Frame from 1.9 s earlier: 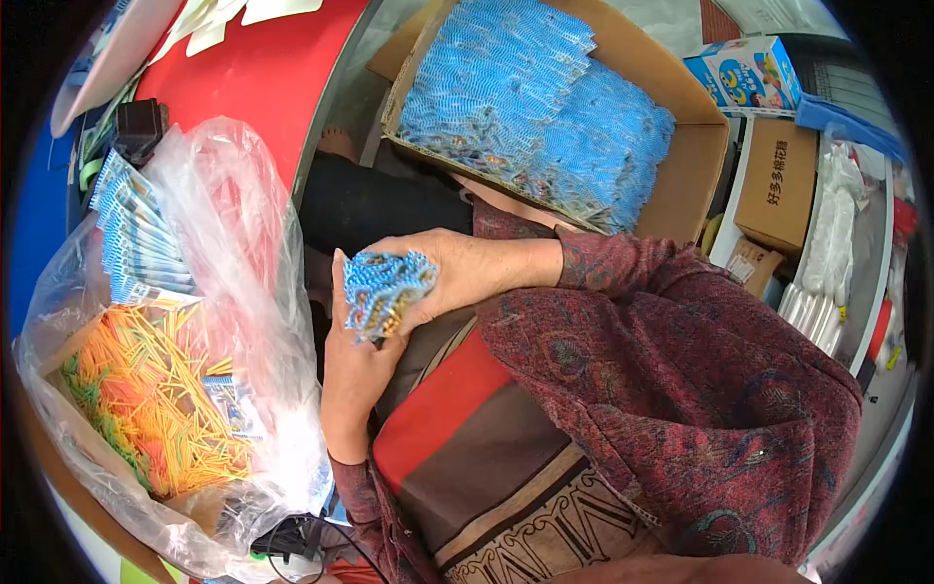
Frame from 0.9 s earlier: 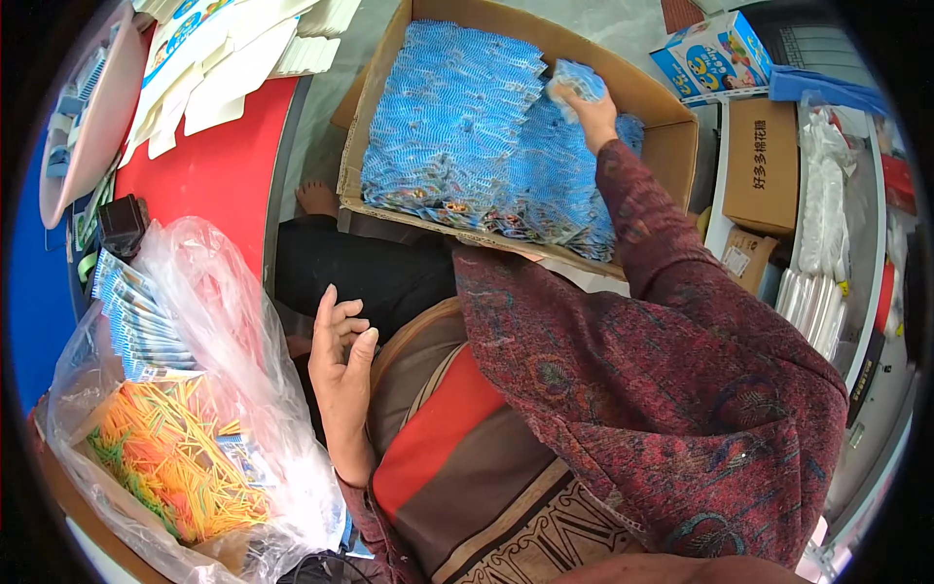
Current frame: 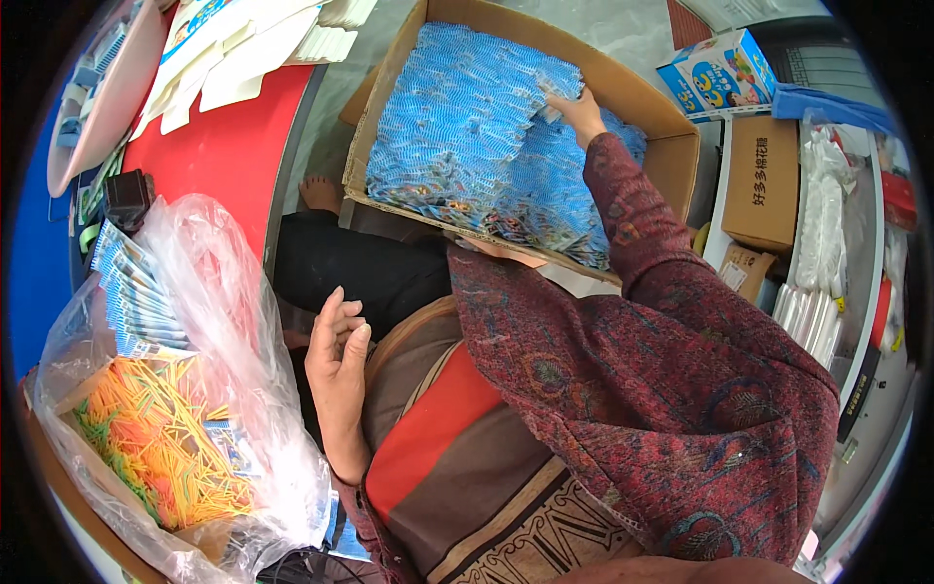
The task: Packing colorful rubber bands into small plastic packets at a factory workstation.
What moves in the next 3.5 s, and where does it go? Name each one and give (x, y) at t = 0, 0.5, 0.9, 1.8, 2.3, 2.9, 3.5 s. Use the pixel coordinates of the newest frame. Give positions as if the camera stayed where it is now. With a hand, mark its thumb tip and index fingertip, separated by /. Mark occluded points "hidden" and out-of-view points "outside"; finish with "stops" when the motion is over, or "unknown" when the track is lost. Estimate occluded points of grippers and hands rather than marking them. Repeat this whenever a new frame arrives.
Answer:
second stack of blue-and-white packets: (147, 321) (147, 321) (147, 321) (157, 325) (159, 331) (156, 348) (335, 211)
left hand: (365, 329)/(341, 291) (370, 322)/(347, 280) (208, 383)/(171, 366) (177, 319)/(136, 316) (192, 332)/(149, 324) (194, 369)/(148, 342) (359, 251)/(296, 188)
right hand: (549, 96)/(563, 81) (549, 90)/(571, 65) (476, 90)/(467, 57) (145, 314)/(120, 292) (170, 346)/(125, 324) (168, 375)/(133, 340) (337, 245)/(310, 184)

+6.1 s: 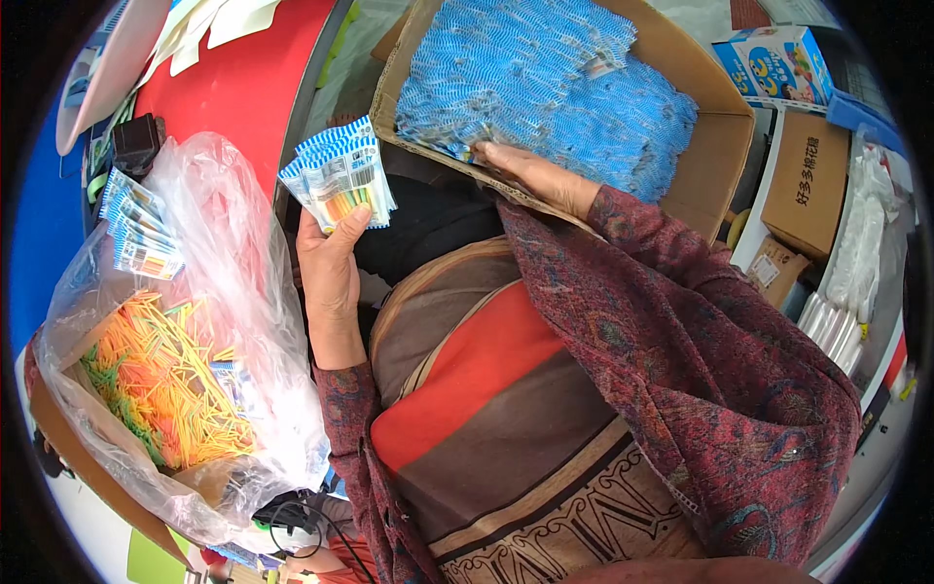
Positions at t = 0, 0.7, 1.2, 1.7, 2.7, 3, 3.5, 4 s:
second stack of blue-and-white packets: (341, 178) (364, 179) (364, 174) (372, 172) (478, 207) (504, 158) (572, 95) (599, 104)
left hand: (363, 208)/(337, 174) (383, 208)/(360, 173) (378, 207)/(356, 175) (386, 207)/(365, 174) (457, 237)/(437, 187) (457, 201)/(423, 146) (449, 141)/(458, 135) (451, 149)/(460, 150)
right hand: (488, 147)/(472, 152) (492, 169)/(481, 154) (491, 164)/(493, 163) (509, 148)/(509, 154) (468, 242)/(451, 200) (493, 178)/(484, 154) (566, 123)/(555, 119) (588, 135)/(575, 129)

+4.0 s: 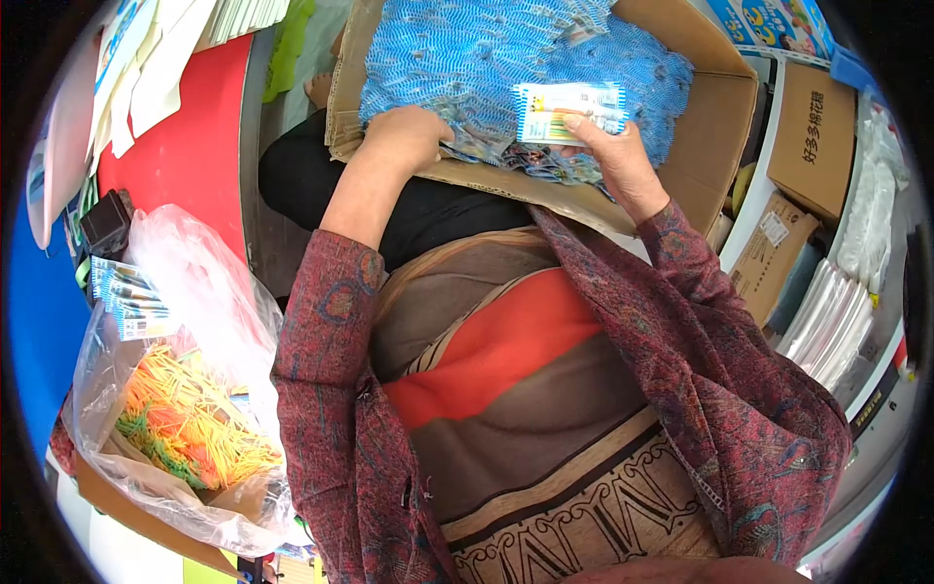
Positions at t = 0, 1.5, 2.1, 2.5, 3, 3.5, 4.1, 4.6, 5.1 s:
second stack of blue-and-white packets: (569, 112) (475, 148) (454, 158) (442, 156) hidden hidden hidden hidden hidden
left hand: (426, 145)/(436, 143) (451, 121)/(454, 120) (437, 108)/(444, 102) (403, 178)/(403, 169) (359, 282)/(359, 272) (287, 433)/(274, 437) (278, 436)/(270, 442) (283, 433)/(279, 435) (353, 462)/(355, 459)
right hand: (570, 119)/(556, 110) (476, 167)/(496, 156) (474, 167)/(484, 149) (505, 137)/(500, 118) (537, 98)/(538, 94) (195, 329)/(182, 329) (200, 287)/(199, 281) (200, 257)/(200, 253) (184, 273)/(183, 266)

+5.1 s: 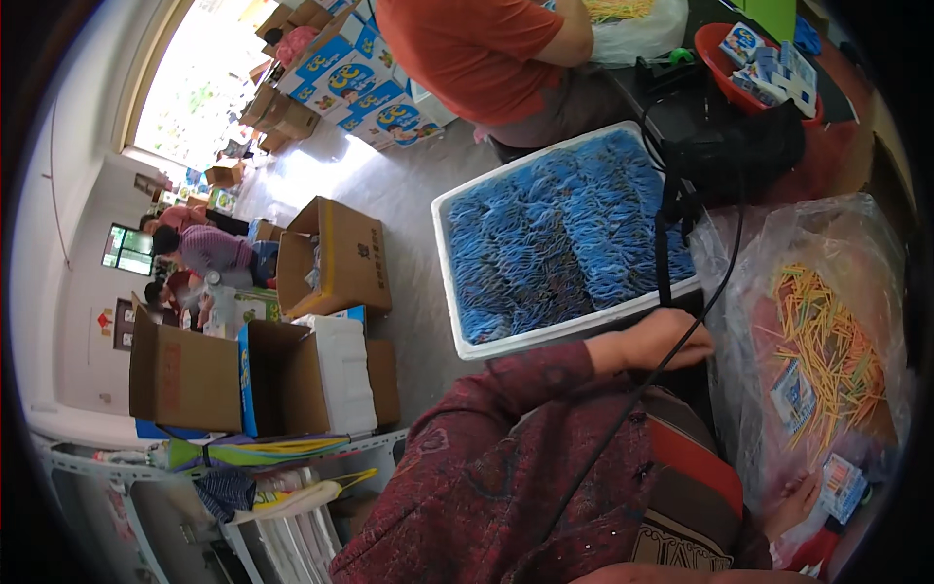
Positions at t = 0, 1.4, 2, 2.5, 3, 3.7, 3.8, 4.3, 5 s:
left hand: (705, 354)/(702, 348) (307, 191)/(263, 206) (319, 204)/(310, 201) (560, 300)/(576, 255) (619, 359)/(630, 347) (779, 459)/(789, 459) (791, 466)/(801, 463) (827, 463)/(852, 450) (823, 470)/(844, 450)
right hand: (814, 475)/(818, 463) (814, 441)/(816, 429) (814, 440)/(816, 426) (814, 440)/(817, 427) (812, 437)/(815, 423) (810, 451)/(814, 440) (822, 486)/(827, 475) (854, 496)/(857, 498) (851, 491)/(857, 491)

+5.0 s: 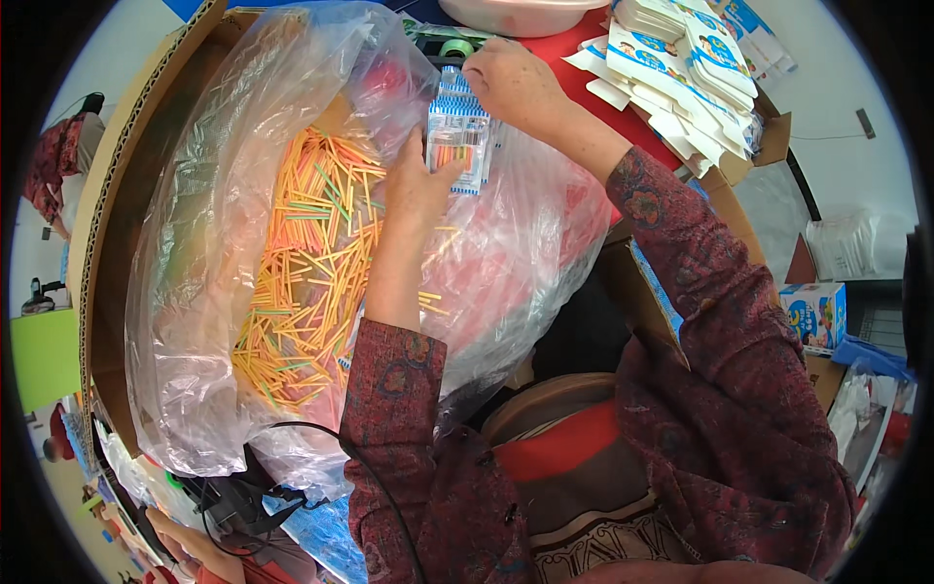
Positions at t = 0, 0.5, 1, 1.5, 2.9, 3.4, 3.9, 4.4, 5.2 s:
third stack of blue-and-white packets: (458, 134) (464, 130) (458, 130) (459, 137) (476, 187) (458, 237) (691, 285) (703, 303) (699, 290)
left hand: (463, 162)/(429, 129) (460, 162)/(429, 122) (461, 161)/(444, 118) (465, 173)/(438, 116) (492, 224)/(463, 175) (475, 272)/(462, 234) (597, 273)/(579, 178) (505, 232)/(481, 184) (490, 227)/(477, 200)
right hand: (473, 78)/(470, 64) (506, 93)/(513, 73) (503, 102)/(493, 94) (499, 132)/(476, 123) (484, 230)/(472, 165) (518, 292)/(511, 199) (695, 300)/(692, 269) (698, 301)/(704, 296) (695, 287)/(713, 282)

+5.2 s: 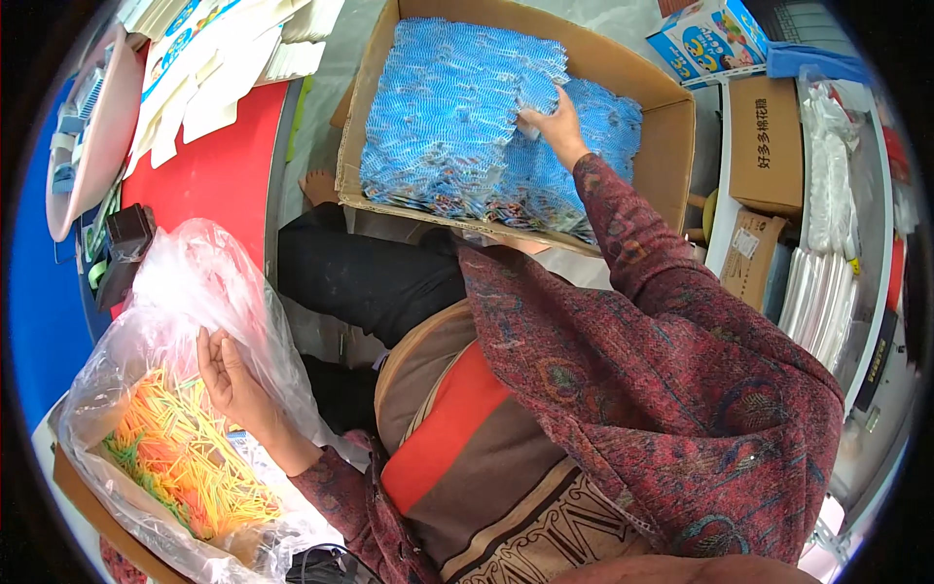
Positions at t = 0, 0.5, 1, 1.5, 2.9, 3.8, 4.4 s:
large clear plastic bag of colorful bands: (197, 423) (197, 423) (197, 423) (197, 423) (215, 517) outside (228, 532)
left hand: (224, 344)/(205, 329) (224, 340)/(207, 324) (223, 339)/(208, 323) (256, 362)/(232, 348) outside outside (243, 541)/(224, 542)
right hand: (525, 110)/(546, 85) (525, 111)/(547, 87) (560, 97)/(576, 89) (563, 57)/(562, 38) unknown

